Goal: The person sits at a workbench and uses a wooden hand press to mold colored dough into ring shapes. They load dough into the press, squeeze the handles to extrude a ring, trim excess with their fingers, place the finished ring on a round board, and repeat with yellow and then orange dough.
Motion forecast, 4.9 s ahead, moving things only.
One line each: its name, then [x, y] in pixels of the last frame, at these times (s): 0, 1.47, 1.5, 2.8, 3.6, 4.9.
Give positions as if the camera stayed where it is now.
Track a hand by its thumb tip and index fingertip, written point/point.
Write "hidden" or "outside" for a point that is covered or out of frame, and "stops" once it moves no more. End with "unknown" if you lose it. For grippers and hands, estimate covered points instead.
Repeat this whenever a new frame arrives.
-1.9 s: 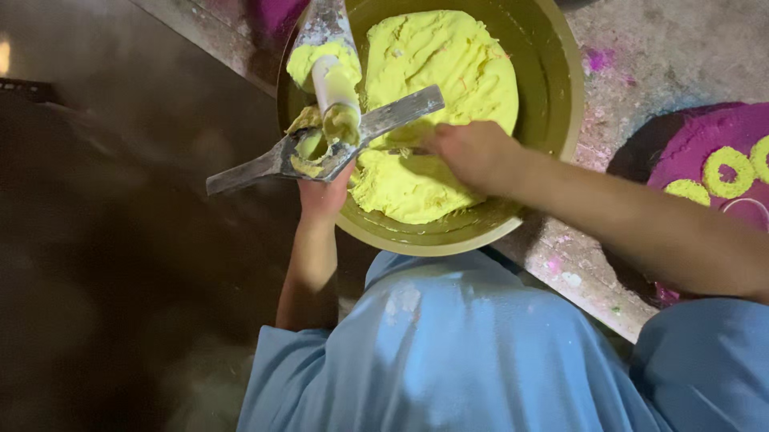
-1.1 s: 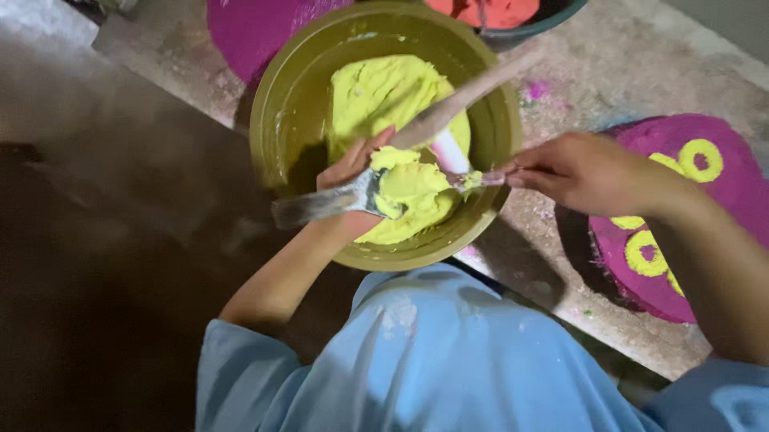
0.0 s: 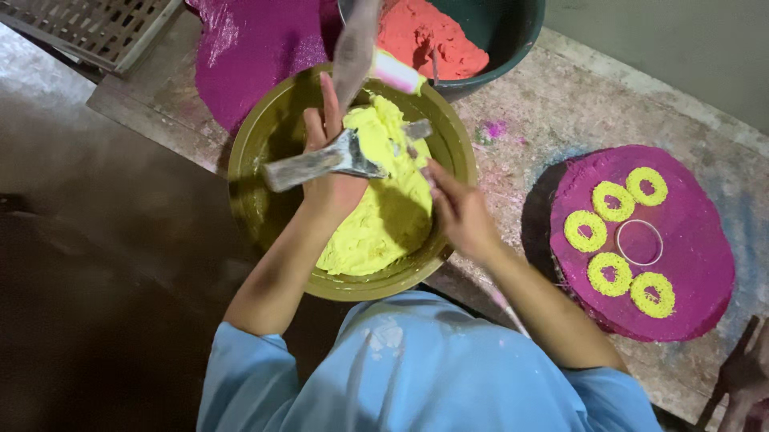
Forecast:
wooden hand press with yellow dough: [354, 132] [311, 165] [311, 163] [238, 147] [677, 410] outside
flat knife for yellow dough: [423, 170] [400, 187] [392, 183] [397, 234] [363, 213] [363, 213]
left hand: [369, 140]/[318, 81] [337, 187]/[315, 144] [335, 180]/[303, 128] [280, 159]/[224, 122] [617, 382]/[626, 343] [732, 161]/[761, 153]
right hand: [432, 190]/[430, 158] [446, 225]/[430, 196] [445, 221]/[427, 188] [419, 253]/[397, 235] outside outside

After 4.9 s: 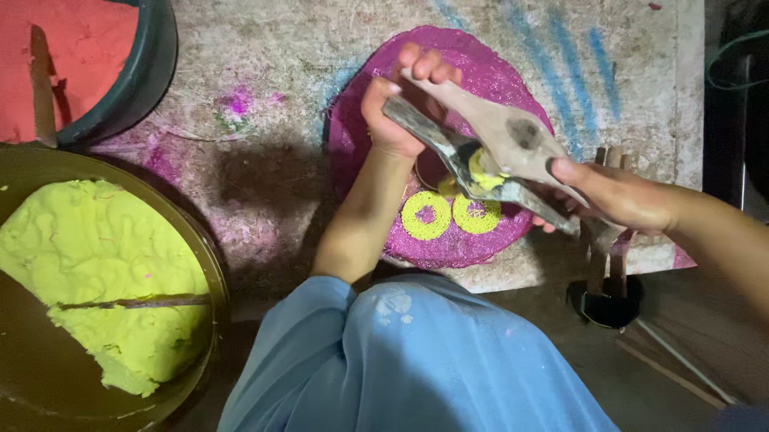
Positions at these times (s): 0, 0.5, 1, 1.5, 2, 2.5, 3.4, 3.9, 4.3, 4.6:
wooden hand press with yellow dough: [499, 150] [477, 138] [457, 123] [608, 142] [659, 198] [679, 220] [627, 264] [595, 246] [499, 238] [460, 214]
thin white guide ring: [435, 172] [435, 172] [435, 172] [435, 172] [441, 158] [505, 156] [505, 156] [445, 221] [440, 228] [440, 228]
round purple board: [442, 146] [442, 146] [442, 146] [442, 146] [442, 146] [441, 148] [419, 163] [420, 182] stops
left hand: [388, 87]/[404, 67] [363, 66]/[387, 66] [358, 27]/[368, 37] [466, 147]/[453, 83] [445, 193]/[440, 118] [434, 152]/[413, 95] [376, 171]/[380, 159] [425, 222]/[436, 203] [377, 142]/[423, 163] [333, 136]/[368, 161]
right hand: [556, 166]/[537, 205] [516, 155]/[527, 207] [490, 149]/[490, 172] [653, 189]/[599, 191] [699, 266]/[632, 212] [701, 297]/[645, 235] [655, 345]/[605, 271] [620, 316]/[551, 274] [545, 249]/[526, 267] [496, 237]/[517, 262]

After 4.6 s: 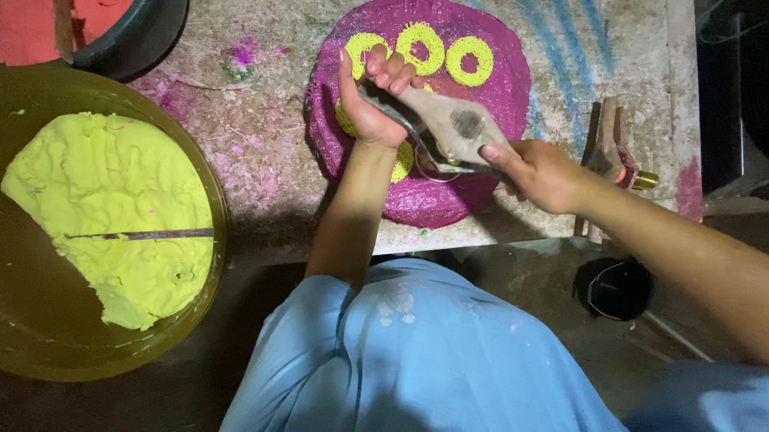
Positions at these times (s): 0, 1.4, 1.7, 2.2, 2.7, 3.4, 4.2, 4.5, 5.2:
wooden hand press with yellow dough: [454, 130] [541, 95] [587, 142] [616, 178] [625, 182] [345, 371] [15, 242] [4, 256] outside
flat knife for yellow dough: [144, 235] [144, 235] [144, 235] [144, 235] [144, 235] [144, 235] [144, 235] [114, 231] [5, 217]
thin white guide ring: [437, 160] [437, 160] [440, 156] [438, 159] [482, 120] [476, 104] stops
left hand: [341, 54]/[372, 78] [446, 161]/[449, 126] [448, 179]/[467, 162] [433, 194]/[450, 124] [475, 160]/[501, 75] [323, 356]/[335, 338] [62, 284]/[68, 276] [70, 298]/[63, 287] outside
right hand: [488, 149]/[510, 186] [577, 139]/[551, 161] [609, 192]/[558, 183] [632, 230]/[574, 220] [625, 241]/[579, 221] [412, 379]/[406, 316] [43, 176]/outside [161, 201]/[156, 187] [36, 223]/outside

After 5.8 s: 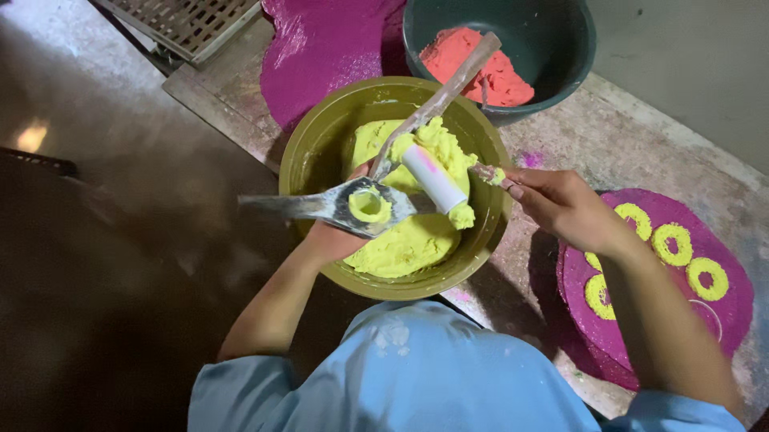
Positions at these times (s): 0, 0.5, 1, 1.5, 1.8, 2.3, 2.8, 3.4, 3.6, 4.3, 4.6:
wooden hand press with yellow dough: [382, 186] [392, 178] [387, 173] [382, 190] [414, 198] [363, 168] [378, 154] [381, 171] [383, 189] [397, 201] [388, 198]
flat knife for yellow dough: [487, 174] [457, 154] [520, 120] [500, 216] [434, 206] [412, 187] [409, 196] [482, 215] [493, 182] [503, 183] [502, 158]
left hand: [392, 216]/[380, 164] [412, 202]/[360, 139] [398, 200]/[371, 145] [396, 216]/[387, 165] [427, 226]/[426, 171] [373, 169]/[345, 134] [385, 172]/[367, 125] [371, 216]/[375, 197] [372, 220]/[375, 180] [400, 223]/[399, 170] [401, 222]/[396, 166]
right hand: [518, 194]/[498, 178] [474, 191]/[472, 152] [528, 159]/[526, 121] [530, 228]/[506, 213] [458, 223]/[447, 214] [432, 216]/[420, 183] [427, 221]/[417, 195] [503, 231]/[483, 207] [524, 210]/[502, 187] [544, 200]/[525, 178] [540, 169]/[520, 148]

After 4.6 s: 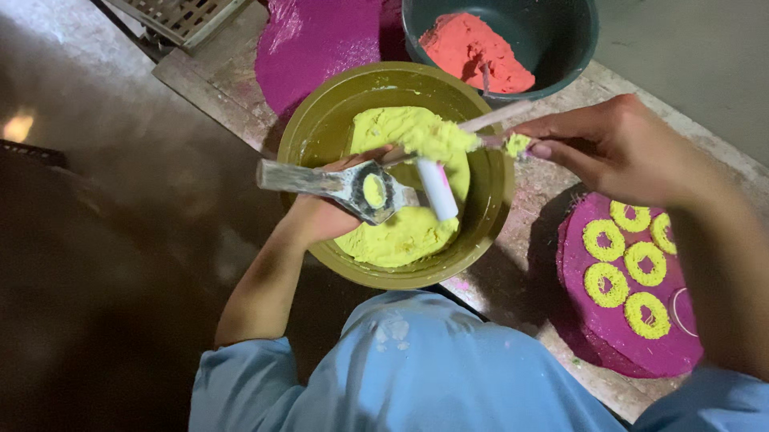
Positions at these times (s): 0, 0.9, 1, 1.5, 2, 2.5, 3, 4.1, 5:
wooden hand press with yellow dough: [382, 182] [373, 173] [323, 144] [489, 204] [605, 343] [699, 341] outside [737, 359] [719, 341]
flat knife for yellow dough: [495, 143] [463, 192] [427, 178] [357, 211] stops
round purple board: [643, 282] [643, 282] [643, 282] [643, 282] [643, 282] [643, 282] [663, 295] [641, 290] [641, 290]
left hand: [394, 207]/[390, 150] [369, 180]/[363, 140] [335, 158]/[324, 132] [455, 249]/[467, 227] [546, 340]/[565, 305] [637, 341]/[634, 313] [538, 293]/[541, 259] [671, 248]/[685, 257] [673, 234]/[679, 247]
right hand: [531, 152]/[511, 131] [424, 203]/[414, 183] [457, 205]/[442, 180] [571, 166]/[513, 135] [635, 402]/[659, 387] outside/[652, 369] outside [753, 406]/[704, 431] [725, 379]/[694, 394]

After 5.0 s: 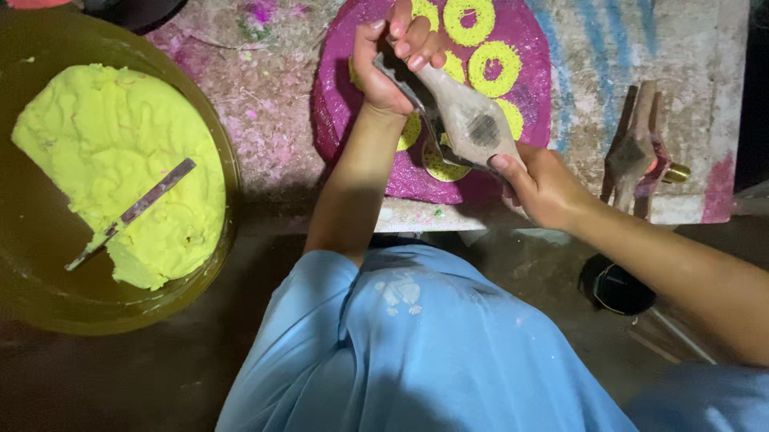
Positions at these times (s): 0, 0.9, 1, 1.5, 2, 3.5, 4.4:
wooden hand press with yellow dough: [466, 126] [659, 96] [624, 69] [585, 41] stops
wooden hand press with orange dough: [637, 158] [637, 158] [637, 158] [660, 177] [693, 134] [411, 88] outside
thin white guide ring: [446, 156] [453, 156] [425, 153] [314, 195] [299, 185] [299, 185] hidden
left hand: [378, 24]/[392, 37] [458, 190]/[449, 111] [438, 191]/[410, 112] [337, 214]/[292, 167] [403, 125]/[388, 73] outside/[336, 14] outside
right hand: [498, 155]/[498, 176] [626, 142]/[628, 140] [596, 124]/[629, 119] [586, 126]/[660, 101] [641, 188]/[637, 192] [462, 116]/[465, 130] [432, 24]/[438, 47]

